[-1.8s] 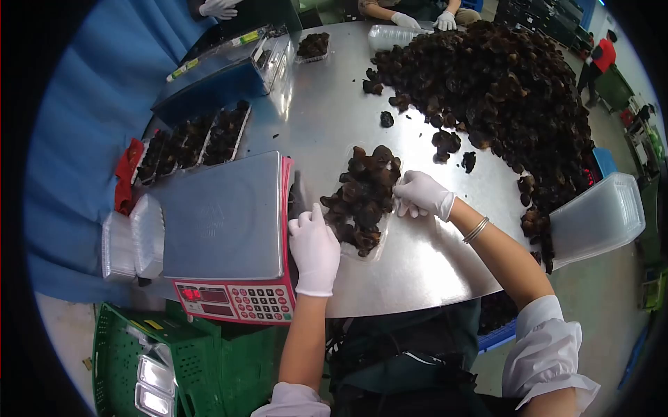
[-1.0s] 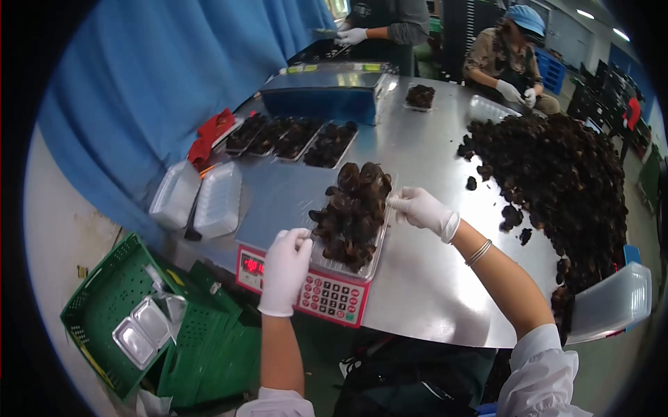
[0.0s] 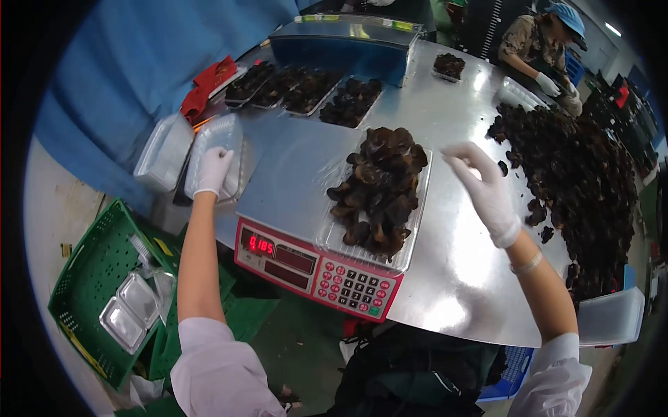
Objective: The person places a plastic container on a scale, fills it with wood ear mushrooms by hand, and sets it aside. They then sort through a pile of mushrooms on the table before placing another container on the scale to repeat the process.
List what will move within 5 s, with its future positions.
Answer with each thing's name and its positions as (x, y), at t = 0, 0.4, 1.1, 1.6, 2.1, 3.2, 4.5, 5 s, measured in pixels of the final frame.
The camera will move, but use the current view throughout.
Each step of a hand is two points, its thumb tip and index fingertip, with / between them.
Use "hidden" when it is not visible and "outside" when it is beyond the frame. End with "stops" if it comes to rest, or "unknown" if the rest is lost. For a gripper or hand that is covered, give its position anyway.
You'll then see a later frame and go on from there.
clear plastic tray full of mushrooms: (378, 195) (378, 195) (378, 195) (378, 195) (378, 195) (400, 112) (367, 98) (367, 98)
clear plastic tray: (216, 156) (215, 156) (487, 301) (464, 277) (458, 280) (458, 280) (469, 242) (376, 189)
brown wood ear mushroom: hidden (422, 130) (582, 262) (480, 263) hidden (479, 271) (495, 216) (403, 179)
left hand: (233, 153)/(227, 158) (224, 152)/(222, 160) (494, 298)/(491, 293) (463, 341)/(467, 329) (317, 239)/(315, 223) (363, 117)/(363, 116) (451, 344)/(458, 338) (465, 333)/(470, 327)
right hand: (449, 163)/(443, 153) (425, 122)/(417, 116) (590, 252)/(582, 243) (496, 250)/(497, 237) (435, 232)/(434, 232) (418, 112)/(416, 119) (522, 231)/(516, 246) (501, 204)/(491, 201)

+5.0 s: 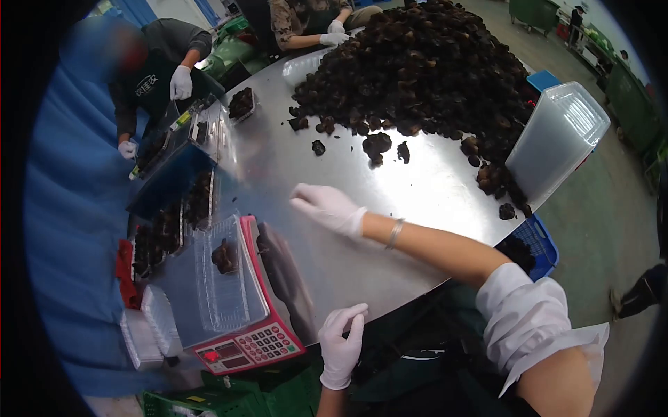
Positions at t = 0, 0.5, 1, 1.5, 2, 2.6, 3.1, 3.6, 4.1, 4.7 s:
large wood ear mushroom cluster: hidden hidden hidden hidden hidden (386, 206) (386, 206) (386, 206) (386, 206) (392, 227)
left hand: (363, 317)/(365, 309) (374, 282)/(380, 276) (375, 291)/(373, 272) (374, 275)/(379, 269) (376, 274)/(378, 267) (376, 274)/(378, 266) (463, 255)/(425, 215) (497, 234)/(494, 193) (388, 268)/(390, 254) (339, 211)/(343, 199)
right hand: (292, 203)/(295, 202) (443, 191)/(445, 166) (527, 233)/(532, 223) (478, 139)/(470, 132) (404, 167)/(400, 153) (418, 117)/(418, 115) (539, 241)/(541, 237) (531, 226)/(520, 202) (417, 211)/(402, 197) (400, 218)/(387, 214)

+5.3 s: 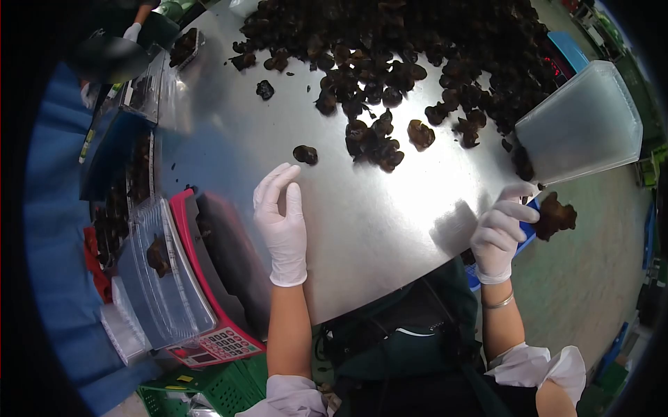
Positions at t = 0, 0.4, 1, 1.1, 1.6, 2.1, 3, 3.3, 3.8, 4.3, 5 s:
light brown wood ear mushroom: (421, 134) (400, 141) (389, 155) (390, 155) (374, 179) (441, 186) hidden hidden hidden hidden hidden
dark curled wood ear mushroom: hidden hidden (299, 210) (299, 210) (299, 210) (299, 210) (447, 167) (492, 162) stops
left hand: (293, 188)/(297, 174) (299, 177)/(292, 148) (245, 180)/(252, 162) (246, 181)/(252, 162) (265, 182)/(272, 165) (257, 184)/(265, 170) (240, 187)/(249, 172) (262, 185)/(268, 172) (260, 181)/(264, 168) (272, 185)/(276, 170) (271, 188)/(274, 172)
right hand: (522, 188)/(533, 183) (341, 224)/(329, 179) (414, 174)/(404, 159) (411, 173)/(410, 148) (378, 190)/(349, 170) (433, 196)/(431, 178) (449, 183)/(444, 153) (367, 191)/(362, 158) (295, 207)/(283, 189) (365, 195)/(346, 190) (379, 176)/(363, 146)

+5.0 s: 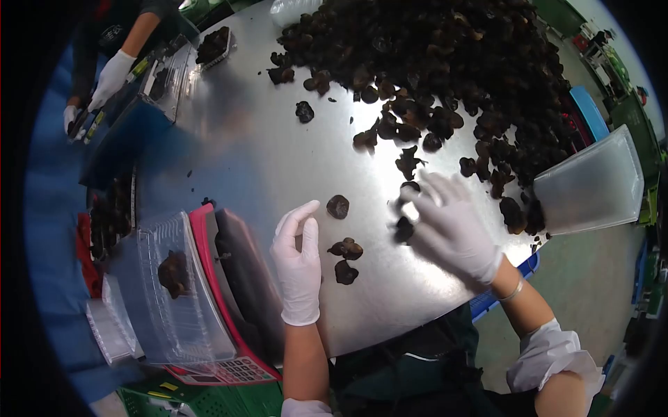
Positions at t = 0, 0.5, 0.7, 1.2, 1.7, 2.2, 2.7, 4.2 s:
left hand: (312, 222)/(316, 206) (302, 218)/(304, 205) (301, 219)/(306, 205) (308, 220)/(310, 208) (303, 219)/(308, 207) (308, 220)/(313, 208) (295, 217)/(302, 205) (270, 222)/(276, 208)
right hand: (421, 224)/(410, 193) (452, 226)/(461, 202) (464, 226)/(467, 205) (461, 221)/(457, 190) (355, 160)/(358, 124) (489, 219)/(497, 217) (552, 265)/(556, 260) (398, 199)/(391, 162)

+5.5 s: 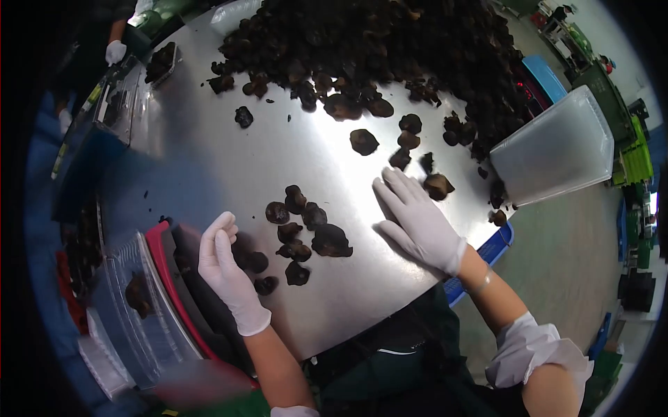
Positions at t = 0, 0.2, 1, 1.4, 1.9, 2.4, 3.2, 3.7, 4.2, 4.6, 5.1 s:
small black wood ear mushroom: (314, 216) (314, 216) (314, 216) (314, 216) (314, 216) (314, 216) (382, 171) hidden hidden hidden hidden
left hand: (216, 230)/(226, 215) (218, 230)/(228, 215) (185, 248)/(191, 227) (170, 257)/(175, 236) (181, 250)/(188, 228) (189, 243)/(198, 225) (191, 244)/(199, 226) (196, 242)/(205, 224) stops
right hand: (381, 221)/(379, 183) (400, 206)/(396, 174) (509, 247)/(514, 234) (326, 262)/(308, 241) (488, 234)/(496, 211) (341, 198)/(344, 195) (383, 182)/(382, 166) (435, 182)/(455, 152) (420, 109)/(412, 97) (319, 238)/(292, 220) (362, 181)/(354, 162)

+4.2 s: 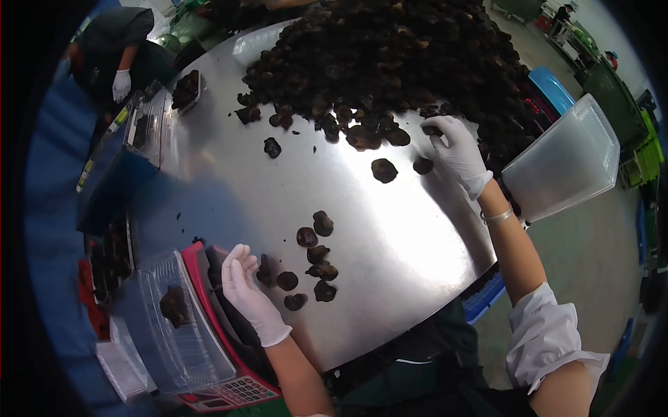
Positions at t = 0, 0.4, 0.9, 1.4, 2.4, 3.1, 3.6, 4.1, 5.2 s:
handful of wood ear mushrooms: (306, 264) (309, 264) (309, 262) (309, 262) (312, 267) (179, 340) (186, 343) stops
left hand: (231, 261)/(239, 246) (236, 259)/(244, 245) (233, 261)/(242, 247) (246, 268)/(245, 256) (309, 297)/(287, 257) (193, 383)/(161, 358) (337, 374)/(338, 366) (336, 337)/(339, 326) (326, 251)/(316, 231)
right hand: (433, 138)/(425, 127) (344, 260)/(321, 243) (382, 207)/(374, 191) (345, 207)/(343, 200) (325, 284)/(302, 258) (179, 344)/(144, 333) (281, 301)/(267, 293) (267, 265)/(252, 232) (366, 126)/(363, 104)

